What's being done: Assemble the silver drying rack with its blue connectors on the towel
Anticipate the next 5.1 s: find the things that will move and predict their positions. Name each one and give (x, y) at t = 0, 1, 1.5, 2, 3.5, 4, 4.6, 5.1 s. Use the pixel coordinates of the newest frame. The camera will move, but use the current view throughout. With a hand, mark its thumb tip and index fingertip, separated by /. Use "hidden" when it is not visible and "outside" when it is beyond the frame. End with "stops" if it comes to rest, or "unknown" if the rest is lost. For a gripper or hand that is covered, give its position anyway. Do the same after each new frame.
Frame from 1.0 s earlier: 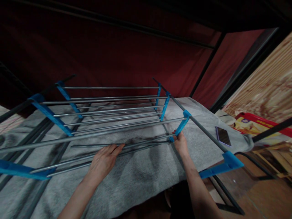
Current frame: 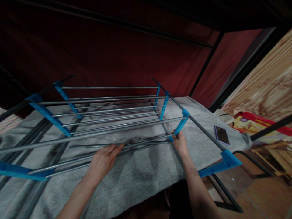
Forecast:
silver drying rack with blue connectors: (120, 116) (124, 120) (123, 121) (121, 121) (119, 117) (119, 116) (115, 119) (116, 124)
silver metal rod: (125, 144) (125, 144) (125, 144) (127, 147) (122, 157) (123, 153) (116, 150) (120, 148)
left hand: (115, 153)/(124, 145) (120, 155)/(123, 145) (126, 166)/(133, 157) (122, 156)/(127, 145) (123, 161)/(126, 153) (128, 156)/(131, 148) (128, 150)/(131, 144) (129, 149)/(132, 143)

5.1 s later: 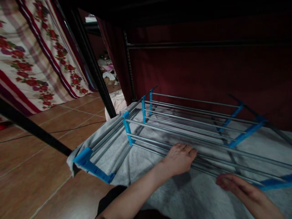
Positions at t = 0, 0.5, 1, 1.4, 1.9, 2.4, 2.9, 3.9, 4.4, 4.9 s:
silver drying rack with blue connectors: (182, 129) (182, 129) (181, 129) (181, 128) (179, 129) (178, 130) (177, 130) hidden hidden (180, 123)
silver metal rod: (180, 151) (179, 149) (180, 149) (179, 147) (175, 147) (173, 145) (173, 146) (170, 146) (175, 143) (176, 139)
left hand: (191, 158)/(195, 154) (194, 158)/(191, 152) (119, 127)/(127, 128) (120, 124)/(131, 131) (119, 123)/(130, 129) (119, 123)/(130, 127) (120, 123)/(132, 128) unknown
right hand: (225, 183)/(218, 180) (212, 165)/(204, 153) (211, 165)/(205, 154) (201, 163)/(195, 151) (136, 136)/(133, 132) (136, 135)/(130, 130) (136, 134)/(132, 131) (133, 132)/(131, 130) (130, 141)/(132, 128) (135, 138)/(134, 135)

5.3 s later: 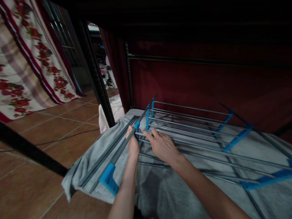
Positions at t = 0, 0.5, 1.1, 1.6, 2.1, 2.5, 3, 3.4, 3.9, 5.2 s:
silver metal rod: (187, 155) (187, 155) (187, 155) (187, 155) (189, 159) (194, 160) (192, 155) (191, 154) (190, 154) (192, 152)
left hand: (129, 128)/(136, 130) (128, 127)/(135, 125) (129, 127)/(138, 127) (128, 127)/(135, 132) (125, 137)/(135, 138) (127, 135)/(137, 137) (128, 132)/(136, 134) (128, 131)/(136, 135) (129, 132)/(138, 139) unknown
right hand: (151, 140)/(142, 132) (141, 135)/(138, 137) (139, 134)/(139, 135) (139, 133)/(139, 132) (182, 166)/(173, 155) (161, 155)/(153, 151) (155, 148)/(147, 143) (155, 147)/(147, 142) (155, 146)/(147, 141) (224, 178)/(217, 170)

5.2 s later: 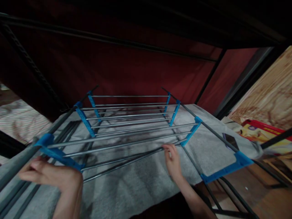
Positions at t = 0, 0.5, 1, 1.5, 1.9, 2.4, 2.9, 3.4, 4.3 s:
silver metal rod: (135, 156) (140, 159) (136, 154) (136, 153) stops
right hand: (167, 152)/(163, 148) (148, 164)/(140, 159) (136, 156)/(126, 153) (136, 156)/(126, 153) (135, 155)/(125, 153) (130, 156)/(127, 151) (132, 158)/(127, 154) (138, 162)/(131, 157) (136, 158)/(133, 156)

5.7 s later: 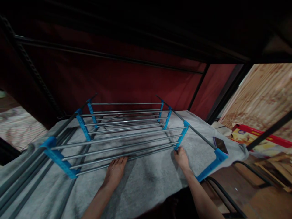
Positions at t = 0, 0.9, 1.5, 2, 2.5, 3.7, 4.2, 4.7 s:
silver drying rack with blue connectors: (130, 128) (130, 129) (131, 129) (131, 129) (130, 130) hidden hidden (133, 134)
left hand: (119, 165)/(127, 159) (117, 166)/(126, 158) (127, 165)/(130, 154) (123, 189)/(128, 175) (119, 188)/(124, 174) (121, 189)/(126, 174) (123, 189)/(127, 173) (123, 186)/(128, 172)

